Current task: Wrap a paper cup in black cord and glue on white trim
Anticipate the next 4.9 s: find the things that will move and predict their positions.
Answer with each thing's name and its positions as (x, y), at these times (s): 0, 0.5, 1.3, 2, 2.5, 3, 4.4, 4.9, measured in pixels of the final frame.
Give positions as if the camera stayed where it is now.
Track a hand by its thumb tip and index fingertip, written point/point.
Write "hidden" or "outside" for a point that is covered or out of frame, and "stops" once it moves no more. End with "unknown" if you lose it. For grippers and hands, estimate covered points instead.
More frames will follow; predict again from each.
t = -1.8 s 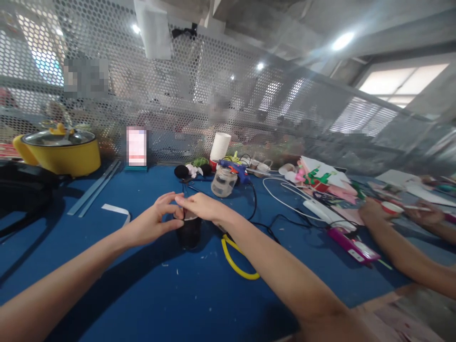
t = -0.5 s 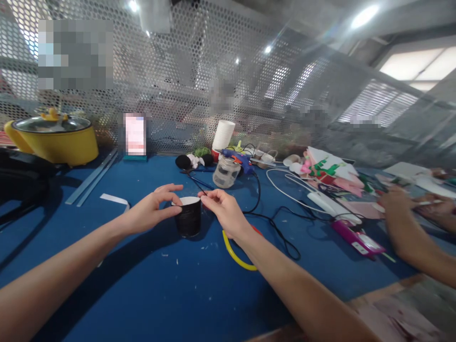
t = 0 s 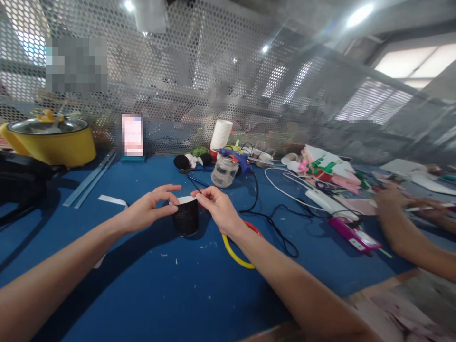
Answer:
paper cup wrapped in black cord: (186, 217) (182, 220) (178, 223) (168, 213) (158, 207) (172, 256) (176, 272) (179, 244)
ball of black cord: (182, 161) (182, 161) (182, 161) (177, 162) (163, 144) (159, 173) (134, 177) (176, 155)
left hand: (178, 207)/(177, 211) (184, 209)/(182, 205) (183, 207)/(177, 209) (167, 196)/(164, 201) (159, 191)/(154, 196) (178, 236)/(176, 234) (184, 248)/(183, 248) (186, 226)/(179, 230)
right hand: (196, 194)/(200, 198) (187, 196)/(191, 199) (183, 197)/(186, 202) (176, 157)/(178, 155) (160, 147)/(162, 147) (179, 167)/(181, 165) (139, 190)/(125, 170) (176, 160)/(180, 175)

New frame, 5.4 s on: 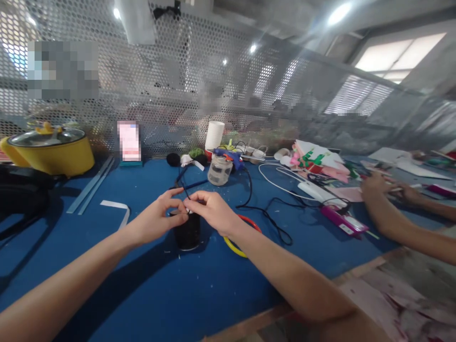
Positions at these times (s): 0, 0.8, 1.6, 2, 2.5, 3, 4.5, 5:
paper cup wrapped in black cord: (187, 231) (187, 227) (186, 227) (186, 223) (189, 228) (189, 228) (186, 215) (187, 215)
blue hot glue gun: (231, 157) (231, 157) (231, 157) (231, 157) (231, 157) (231, 157) hidden (219, 209)
left hand: (191, 215)/(185, 220) (189, 212)/(182, 215) (189, 209)/(182, 216) (185, 203)/(179, 212) (191, 208)/(184, 218) (188, 209)/(182, 219) (182, 201)/(178, 210) (181, 201)/(179, 210)
right hand: (183, 201)/(184, 209) (191, 202)/(196, 206) (176, 186)/(176, 191) (231, 149)/(236, 154) (183, 177)/(178, 196) (232, 142)/(238, 152) unknown

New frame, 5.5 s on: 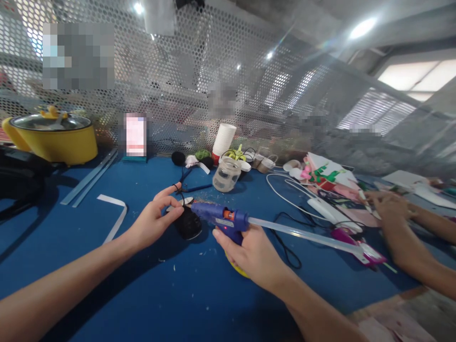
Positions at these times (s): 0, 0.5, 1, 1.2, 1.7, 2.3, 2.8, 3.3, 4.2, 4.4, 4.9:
blue hot glue gun: (226, 217) (228, 215) (228, 214) (230, 212) (229, 213) (231, 208) (233, 205) (237, 200) (243, 167) (244, 167) (240, 165)

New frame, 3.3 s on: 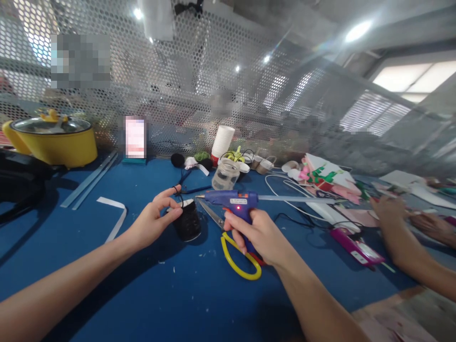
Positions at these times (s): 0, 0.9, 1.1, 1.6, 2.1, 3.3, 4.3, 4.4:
paper cup wrapped in black cord: (187, 221) (187, 220) (188, 221) (187, 220) (189, 225) (192, 236) (190, 241) (190, 242)
blue hot glue gun: (235, 201) (241, 169) stops
left hand: (183, 207)/(178, 215) (182, 208)/(177, 215) (183, 208)/(178, 216) (183, 207)/(177, 216) (184, 211)/(178, 218) (189, 218)/(183, 226) (191, 216)/(188, 227) (192, 217)/(187, 227)
right hand: (224, 212)/(226, 228) (240, 159)/(238, 167) (245, 161)/(241, 171) (241, 164)/(240, 169) (174, 189)/(186, 206) (203, 211)/(209, 217) (199, 218)/(204, 225) (199, 218)/(203, 225)

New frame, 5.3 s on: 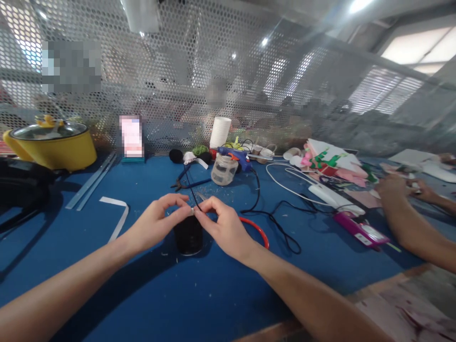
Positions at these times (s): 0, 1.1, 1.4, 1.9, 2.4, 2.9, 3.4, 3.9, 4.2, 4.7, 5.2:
paper cup wrapped in black cord: (188, 234) (185, 232) (185, 230) (183, 226) (181, 223) (188, 225) (188, 220) (184, 224) (186, 221) (190, 215) (159, 188)
scissors with yellow and red handles: (246, 230) (227, 224) (226, 223) (224, 223) (230, 217) (232, 212) (217, 208) (214, 209) (216, 207) (218, 205) (222, 213)
left hand: (190, 205)/(188, 214) (188, 214)/(181, 220) (190, 218)/(184, 217) (189, 216)/(187, 213) (186, 217)/(182, 197) (194, 232)/(188, 195) (187, 209)/(185, 210) (160, 179)/(156, 195) (168, 191)/(161, 199) (188, 223)/(190, 191) (161, 189)/(167, 184)
right hand: (196, 211)/(200, 216) (228, 230)/(229, 218) (233, 236)/(231, 213) (235, 240)/(228, 213) (228, 229)/(228, 210) (217, 212)/(218, 204) (205, 215)/(203, 202) (205, 218)/(201, 202) (206, 215)/(203, 200) (206, 213)/(204, 200) (206, 239)/(211, 202)

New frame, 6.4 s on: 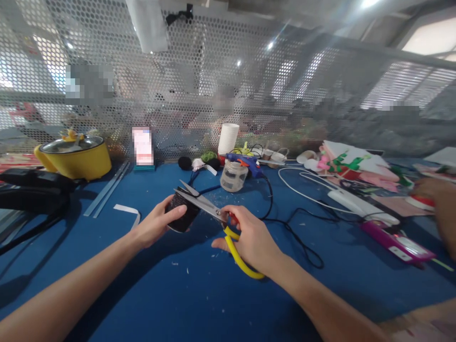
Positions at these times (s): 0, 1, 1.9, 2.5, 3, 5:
paper cup wrapped in black cord: (182, 213) (186, 212) (185, 211) (190, 213) (189, 212) (162, 261)
scissors with yellow and red handles: (228, 227) (229, 222) (233, 214) (231, 233) stops
left hand: (188, 205)/(189, 198) (192, 205)/(191, 205) (191, 207)/(189, 201) (197, 219)/(193, 200) (196, 228)/(190, 197) (143, 250)/(193, 258)
right hand: (212, 238)/(221, 215) (210, 237)/(225, 213) (227, 219)/(231, 206) (211, 214)/(209, 200) (212, 196)/(206, 203) unknown

